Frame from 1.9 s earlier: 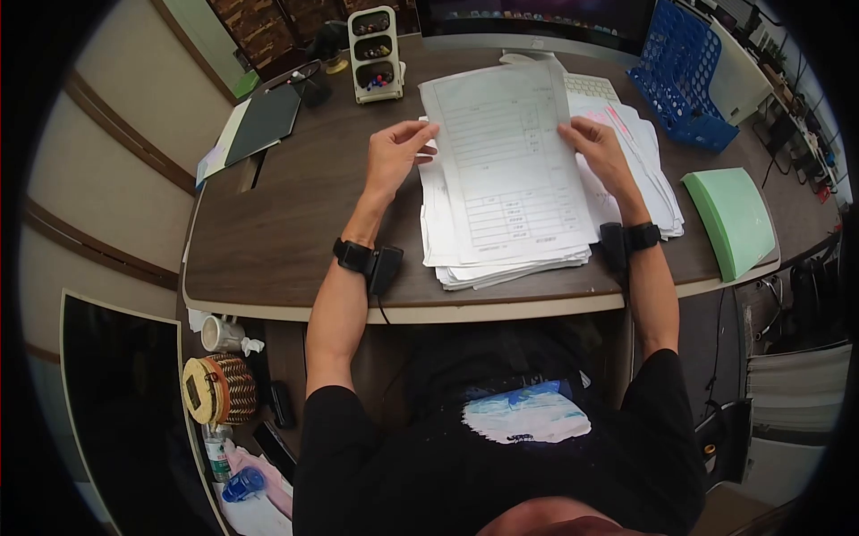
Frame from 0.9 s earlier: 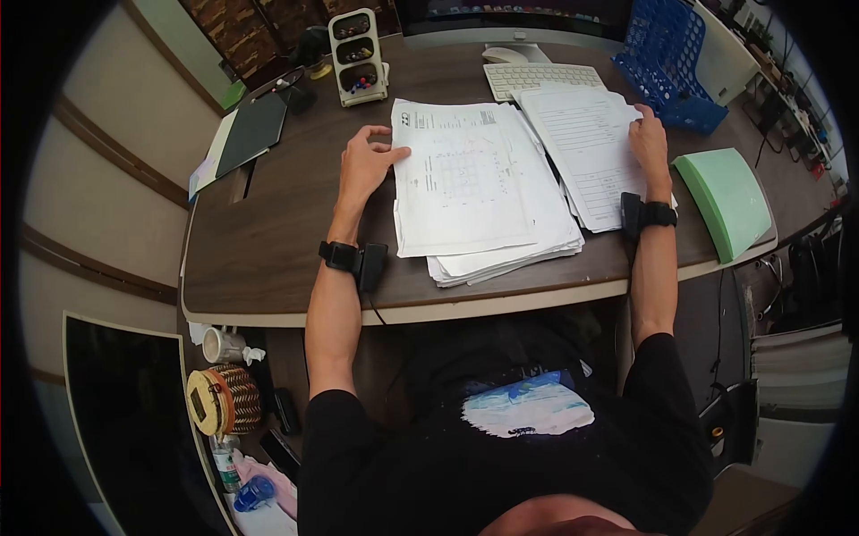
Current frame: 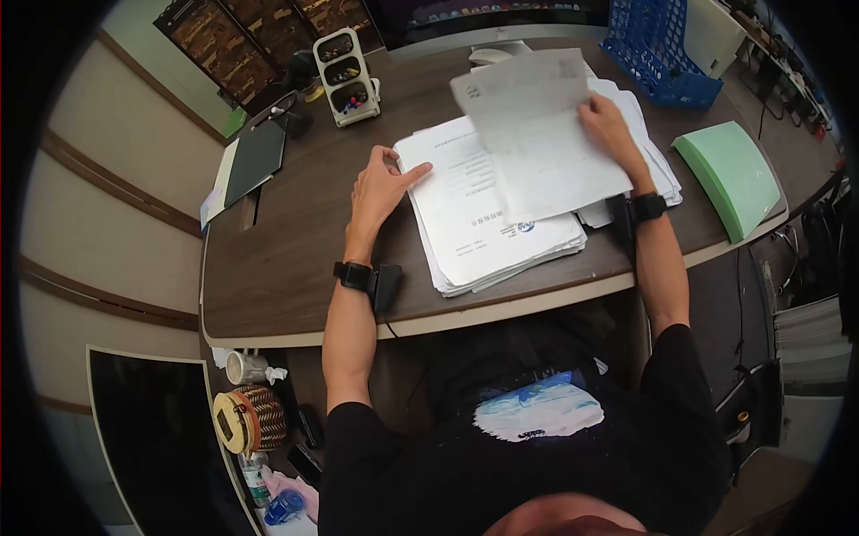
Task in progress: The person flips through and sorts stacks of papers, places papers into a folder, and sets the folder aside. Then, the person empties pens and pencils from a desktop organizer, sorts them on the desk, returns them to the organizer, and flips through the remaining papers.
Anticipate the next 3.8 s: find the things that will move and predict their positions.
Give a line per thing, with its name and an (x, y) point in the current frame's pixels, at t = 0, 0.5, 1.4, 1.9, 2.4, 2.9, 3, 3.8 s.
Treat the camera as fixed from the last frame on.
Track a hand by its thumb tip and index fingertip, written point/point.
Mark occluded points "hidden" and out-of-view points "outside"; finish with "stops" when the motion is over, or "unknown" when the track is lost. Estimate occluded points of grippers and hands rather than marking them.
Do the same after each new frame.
white sheet with faint diagram: (540, 137) (579, 106) (608, 140) stops
stapled report with blue logo: (476, 208) (476, 208) (476, 208) (476, 208) (499, 174) (485, 192) (483, 185) (451, 101)
left hand: (427, 169)/(395, 164) (422, 177)/(395, 162) (424, 166)/(404, 152) (571, 243)/(557, 208) (561, 221)/(548, 209) (488, 155)/(487, 151) (483, 147)/(478, 141) (526, 155)/(482, 134)
right hand: (579, 108)/(575, 99) (625, 91)/(621, 75) (530, 136)/(530, 132) (540, 131)/(537, 126) (534, 135)/(529, 131) (524, 168)/(520, 162) (521, 167)/(518, 163) (518, 159)/(490, 147)

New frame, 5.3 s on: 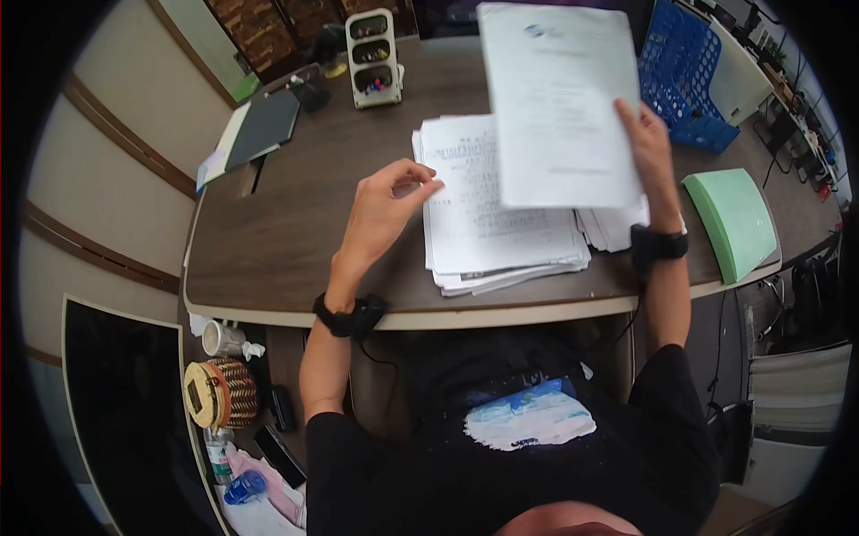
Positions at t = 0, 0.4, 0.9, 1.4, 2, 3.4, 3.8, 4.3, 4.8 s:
stapled report with blue logo: (561, 107) (616, 171) stops
bunch of handwritten worksheets: (483, 201) (483, 201) (483, 201) (495, 185) (499, 179) (537, 127) (515, 141) (504, 152) (507, 151)
left hand: (437, 190)/(429, 184) (448, 275)/(448, 245) (440, 280)/(450, 257) (438, 253)/(443, 241) (444, 218)/(442, 199) (458, 272)/(465, 237) (458, 273)/(463, 243) (462, 263)/(464, 241) (460, 216)/(463, 189)
right hand: (617, 102)/(606, 102) (654, 154)/(660, 147) (565, 190)/(560, 176) (499, 263)/(491, 232) (512, 207)/(513, 202) (560, 153)/(572, 121) (538, 178)/(529, 162) (526, 196)/(517, 180) (529, 190)/(536, 184)

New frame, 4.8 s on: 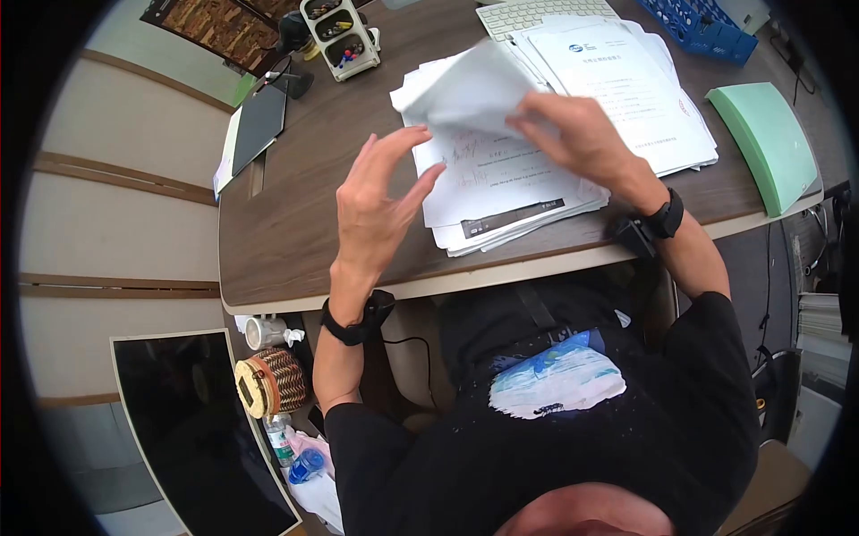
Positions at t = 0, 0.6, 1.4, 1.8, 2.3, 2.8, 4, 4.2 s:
bunch of handwritten worksheets: (472, 91) (494, 51) (466, 116) (489, 54) outside (624, 86) (631, 92) (631, 92)
dark screenshot printout: (510, 217) (510, 217) (510, 217) (510, 217) (510, 217) (510, 217) (341, 184) (350, 180)
left hand: (441, 173)/(434, 144) (455, 226)/(461, 206) (453, 171)/(449, 160) (443, 236)/(439, 216) (441, 239)/(426, 209) (429, 207)/(413, 192) (307, 242)/(296, 240) (356, 217)/(334, 212)
right hand: (517, 128)/(524, 119) (544, 83)/(566, 63) (504, 172)/(505, 159) (532, 84)/(555, 85) unknown

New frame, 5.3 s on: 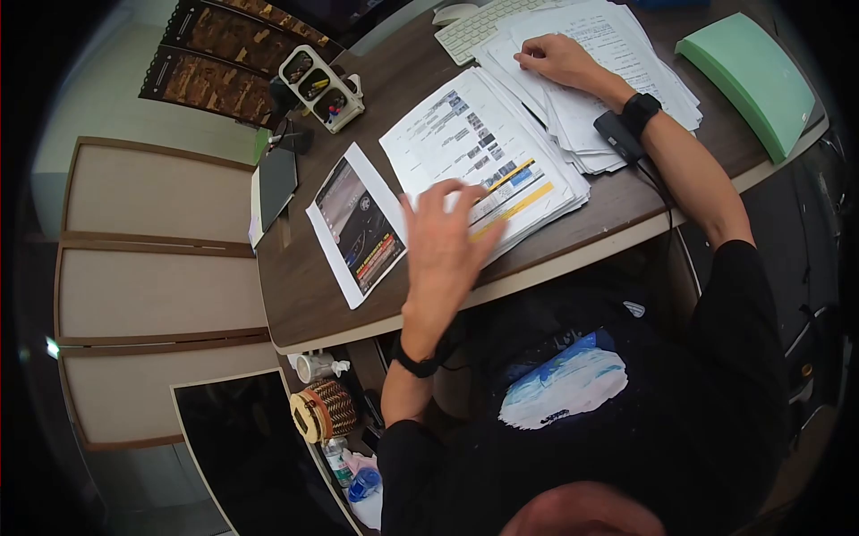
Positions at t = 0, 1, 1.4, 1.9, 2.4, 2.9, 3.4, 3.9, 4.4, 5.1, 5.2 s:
sheet with yellow stripes and thumbnails: (470, 154) (459, 151) (457, 152) (447, 151) (437, 167) (313, 175) (336, 220) (349, 237) stops
invoice sheet with red stamps: hidden hidden hidden (463, 171) (463, 171) (463, 171) (463, 171) (463, 171) (444, 173) (434, 187) (433, 186)
left hand: (495, 219)/(478, 193) (558, 206)/(541, 180) (556, 206)/(543, 185) (503, 190)/(506, 170) (512, 209)/(483, 174) (241, 251)/(258, 237) (367, 255)/(363, 235) (422, 227)/(402, 217) (426, 229)/(398, 212) (408, 229)/(396, 223) (403, 225)/(398, 224)

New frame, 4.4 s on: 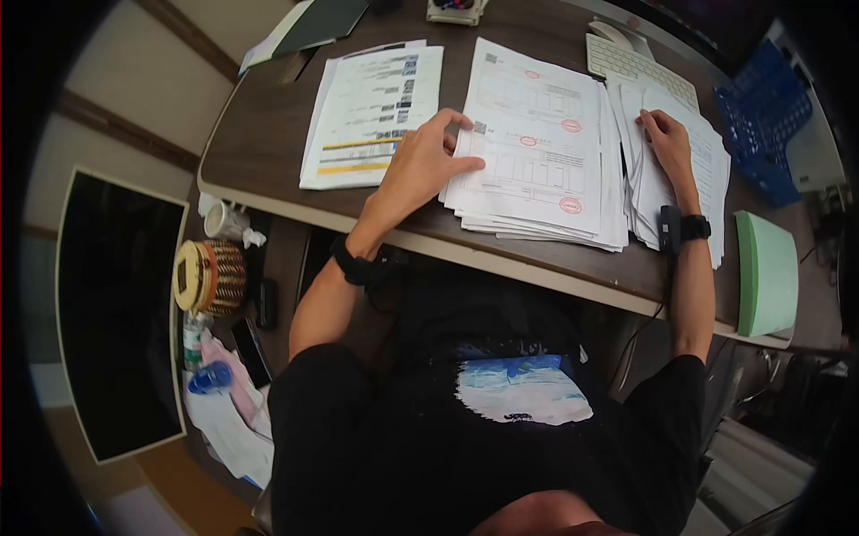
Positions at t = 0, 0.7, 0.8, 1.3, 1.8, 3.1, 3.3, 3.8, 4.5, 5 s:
invoice sheet with red stamps: (530, 137) (516, 140) (517, 138) (507, 125) (386, 98) (372, 172) hidden hidden hidden hidden
sheet with blue SWOT diagram: hidden hidden hidden hidden (519, 135) (420, 86) (382, 111) (412, 96) (412, 96) hidden
sheet with black bar and small photos: hidden hidden hidden hidden hidden (531, 140) (531, 140) (531, 140) (547, 130) (478, 93)
left hand: (478, 167)/(461, 131) (466, 154)/(450, 139) (464, 147)/(451, 141) (444, 130)/(435, 123) (320, 118)/(316, 123) (356, 101)/(352, 103) (325, 121)/(320, 121) (481, 138)/(463, 110) (474, 136)/(455, 101) (374, 115)/(362, 105)

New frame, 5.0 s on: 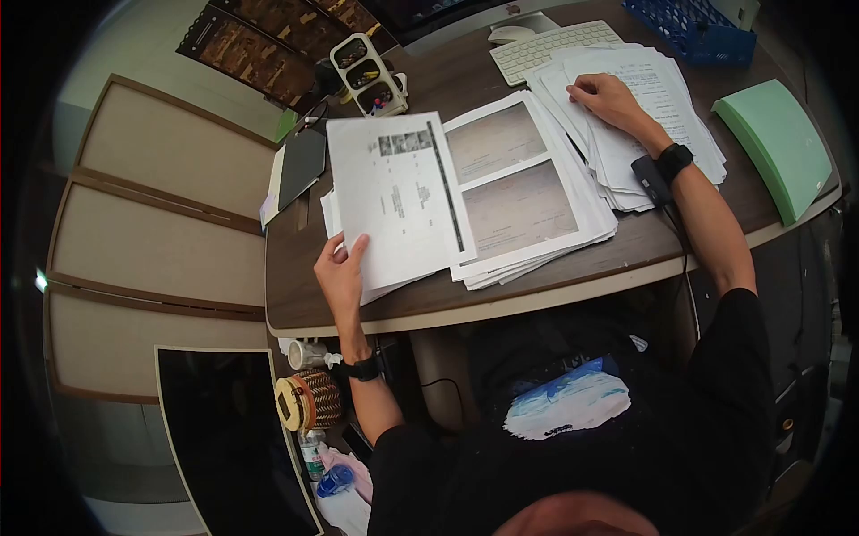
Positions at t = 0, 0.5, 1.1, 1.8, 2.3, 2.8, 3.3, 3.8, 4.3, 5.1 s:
sheet with black bar and small photos: (399, 198) (381, 208) stops
sheet with two gray receipt scans: (507, 181) (507, 181) (491, 183) (484, 189) stops
left hand: (364, 237)/(354, 232) (396, 231)/(374, 218) (447, 219)/(426, 204) (430, 214)/(420, 211) (430, 217)/(417, 209) (434, 219)/(422, 210) stops

